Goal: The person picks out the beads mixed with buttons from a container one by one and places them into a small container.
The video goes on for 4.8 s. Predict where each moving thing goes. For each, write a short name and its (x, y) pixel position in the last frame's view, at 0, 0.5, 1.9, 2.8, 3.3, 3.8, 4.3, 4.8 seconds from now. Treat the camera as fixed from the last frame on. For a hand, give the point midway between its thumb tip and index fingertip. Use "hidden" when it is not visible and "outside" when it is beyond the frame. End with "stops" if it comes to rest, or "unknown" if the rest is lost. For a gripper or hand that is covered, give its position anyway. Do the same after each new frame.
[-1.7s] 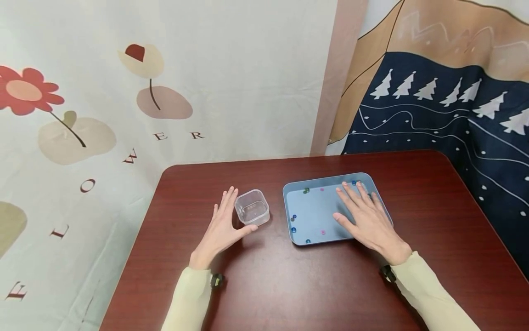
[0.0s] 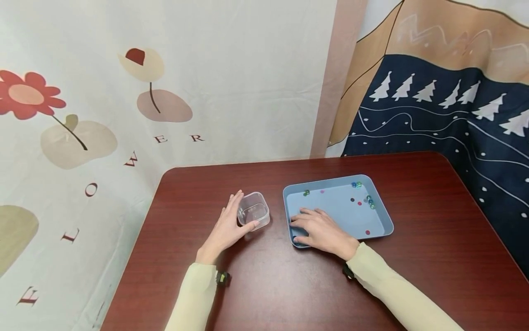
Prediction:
blue glass bead: (293, 233) (294, 233) (284, 211) (264, 206) (262, 207) (256, 207) stops
right hand: (285, 233) (286, 232) (275, 213) (255, 207) (254, 208) (262, 208) (284, 221) (288, 233)

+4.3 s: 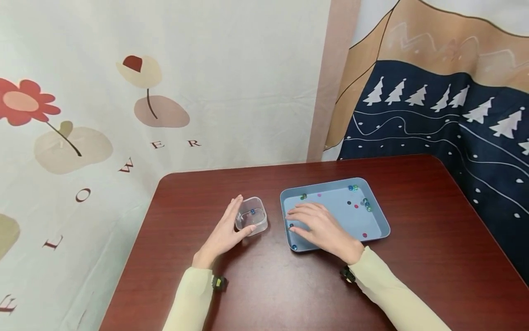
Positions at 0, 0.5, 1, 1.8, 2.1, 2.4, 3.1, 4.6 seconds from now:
blue glass bead: (294, 246) (294, 246) (294, 246) (294, 246) (292, 241) (291, 239) (291, 229) (269, 209)
right hand: (281, 226) (286, 237) (285, 241) (285, 242) (284, 242) (285, 241) (285, 231) (261, 210)

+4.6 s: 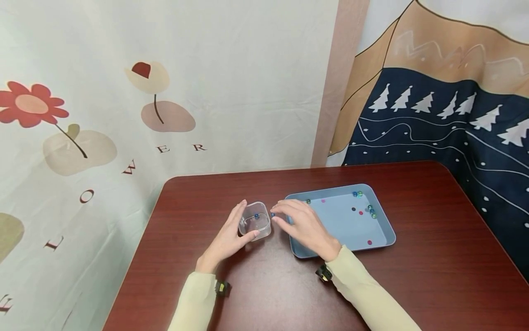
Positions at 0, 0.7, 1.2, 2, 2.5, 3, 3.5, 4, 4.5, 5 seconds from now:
blue glass bead: (274, 215) (265, 215) (265, 217) (253, 218) stops
right hand: (265, 216) (257, 216) (257, 217) (275, 210) (303, 207) stops

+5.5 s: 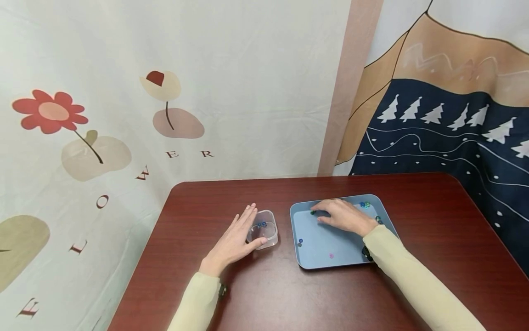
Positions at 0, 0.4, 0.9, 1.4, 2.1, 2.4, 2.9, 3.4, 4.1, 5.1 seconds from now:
green glass bead: (316, 212) (316, 212) (317, 216) (317, 215) (309, 204) (300, 206) (277, 217) (268, 222) (269, 224) (257, 226)
right hand: (308, 216) (309, 217) (311, 220) (310, 216) (301, 205) (292, 208) (270, 218) (260, 223) (262, 225) (318, 214)

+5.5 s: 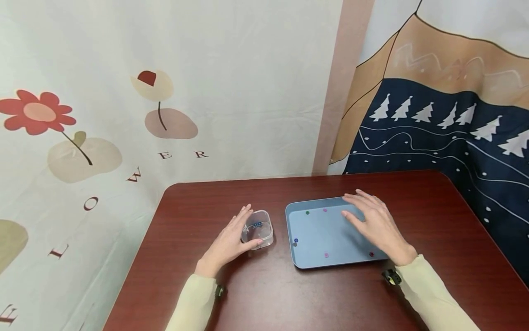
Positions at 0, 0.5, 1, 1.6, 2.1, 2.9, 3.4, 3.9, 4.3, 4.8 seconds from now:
blue glass bead: (357, 204) (357, 204) (357, 204) (357, 204) (357, 209) (357, 213) (357, 212) (352, 212) (343, 211) (317, 211)
right hand: (336, 207) (350, 208) (350, 210) (350, 210) (350, 211) (350, 216) (351, 213) (346, 214) (336, 213) (309, 212)

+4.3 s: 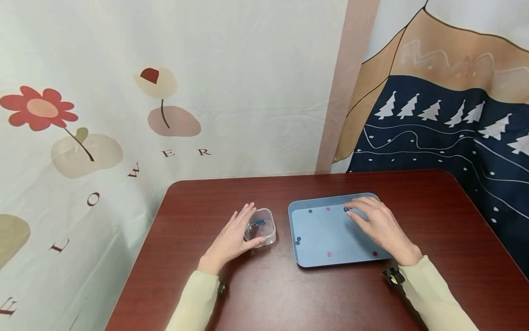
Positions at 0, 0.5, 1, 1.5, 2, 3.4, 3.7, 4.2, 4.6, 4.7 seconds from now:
blue glass bead: (346, 210) (320, 209) (291, 212) (272, 217) (266, 221) (271, 230) stops
right hand: (340, 212) (312, 211) (282, 214) (263, 218) (256, 222) (274, 216) (291, 213) (326, 208) (345, 208) (347, 208)

